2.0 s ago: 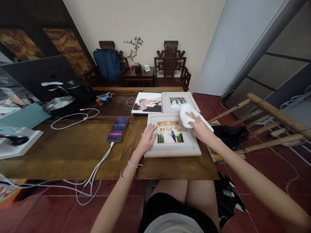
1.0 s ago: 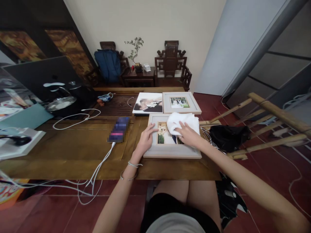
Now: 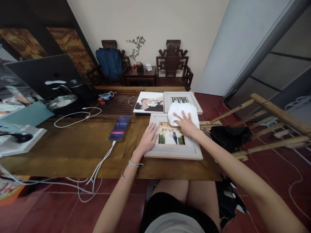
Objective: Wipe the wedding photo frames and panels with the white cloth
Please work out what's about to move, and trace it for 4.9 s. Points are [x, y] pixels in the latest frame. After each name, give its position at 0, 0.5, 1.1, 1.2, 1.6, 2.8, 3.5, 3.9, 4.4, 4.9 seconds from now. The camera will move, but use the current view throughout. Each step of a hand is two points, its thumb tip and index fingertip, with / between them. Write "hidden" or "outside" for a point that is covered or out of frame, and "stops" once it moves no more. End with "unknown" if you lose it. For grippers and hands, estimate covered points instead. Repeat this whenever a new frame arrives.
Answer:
white cloth: [183, 115] [180, 148] [183, 132] [182, 144] [171, 129] [203, 140] [207, 147] [173, 144] [195, 126] [188, 138]
right hand: [185, 127]/[174, 124] [188, 163]/[169, 162] [183, 145]/[171, 141] [185, 159]/[169, 156] [164, 140]/[159, 139] [205, 153]/[192, 153] [207, 160]/[192, 155] [167, 158]/[160, 156] [199, 136]/[186, 132] [188, 151]/[178, 149]

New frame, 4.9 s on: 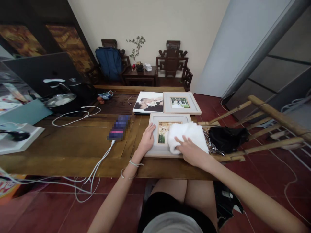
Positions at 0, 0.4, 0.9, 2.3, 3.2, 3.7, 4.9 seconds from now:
white cloth: [187, 138] [184, 131] [185, 136] [170, 124] [169, 121] [175, 142] [191, 119]
right hand: [187, 151]/[177, 149] [183, 143]/[172, 139] [179, 150]/[173, 146] [162, 135]/[158, 132] [161, 131]/[157, 128] [168, 159]/[163, 156] [188, 127]/[179, 123]

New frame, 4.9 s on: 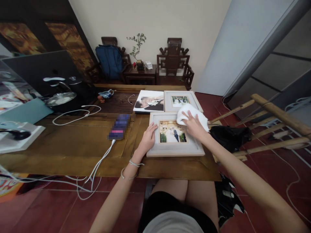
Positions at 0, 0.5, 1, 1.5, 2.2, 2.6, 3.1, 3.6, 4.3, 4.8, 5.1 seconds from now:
white cloth: [192, 118] [180, 112] [204, 137] [196, 121] [189, 117] [190, 131] [187, 124] [188, 138] [182, 116] [181, 152] [182, 115]
right hand: [189, 126]/[180, 122] [176, 120]/[172, 121] [206, 151]/[192, 150] [192, 130]/[185, 127] [190, 129]/[180, 125] [186, 143]/[179, 140] [185, 135]/[175, 130] [183, 153]/[176, 149] [179, 127]/[172, 123] [184, 169]/[168, 163] [181, 126]/[172, 121]

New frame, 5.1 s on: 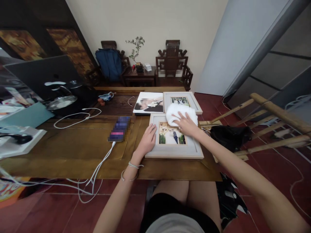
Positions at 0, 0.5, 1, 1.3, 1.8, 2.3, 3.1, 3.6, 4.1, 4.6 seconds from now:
white cloth: [182, 116] [182, 142] [180, 118] [178, 124] [170, 141] [170, 130] [174, 147] [203, 131] [166, 114] [200, 123]
left hand: [156, 134]/[159, 127] [155, 133]/[159, 127] [157, 133]/[159, 127] [157, 132]/[158, 126] [152, 128]/[156, 123] [153, 129]/[155, 121] [154, 131]/[157, 126] [155, 135]/[159, 128] [154, 134]/[159, 128] [152, 135]/[159, 128]
right hand: [181, 127]/[172, 122] [186, 156]/[172, 153] [178, 128]/[169, 125] [175, 134]/[166, 131] [166, 155]/[156, 152] [166, 141]/[156, 139] [173, 161]/[162, 161] [202, 142]/[192, 141] [160, 123]/[158, 123] [200, 133]/[191, 134]

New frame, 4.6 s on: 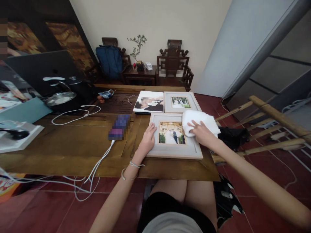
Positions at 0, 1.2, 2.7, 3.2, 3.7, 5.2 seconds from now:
white cloth: [200, 124] [184, 145] [178, 150] [178, 123] [169, 139] [186, 131]
right hand: [200, 134]/[190, 134] [182, 159]/[170, 154] [177, 165]/[166, 163] [177, 134]/[166, 131] [167, 152]/[156, 151] [186, 143]/[175, 139]

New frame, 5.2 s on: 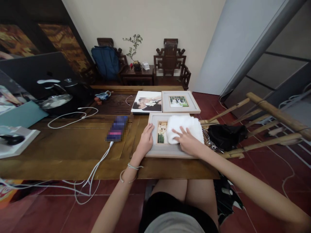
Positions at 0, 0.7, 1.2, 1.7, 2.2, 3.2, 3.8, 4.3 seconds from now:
white cloth: [185, 130] [185, 112] [180, 153] [181, 115] [180, 154] [181, 147] [191, 121] [173, 151]
right hand: [185, 142]/[174, 138] [182, 122]/[174, 117] [181, 169]/[167, 166] [181, 124]/[171, 123] [185, 172]/[166, 169] [182, 164]/[167, 161] [191, 132]/[180, 128] [172, 169]/[160, 165]

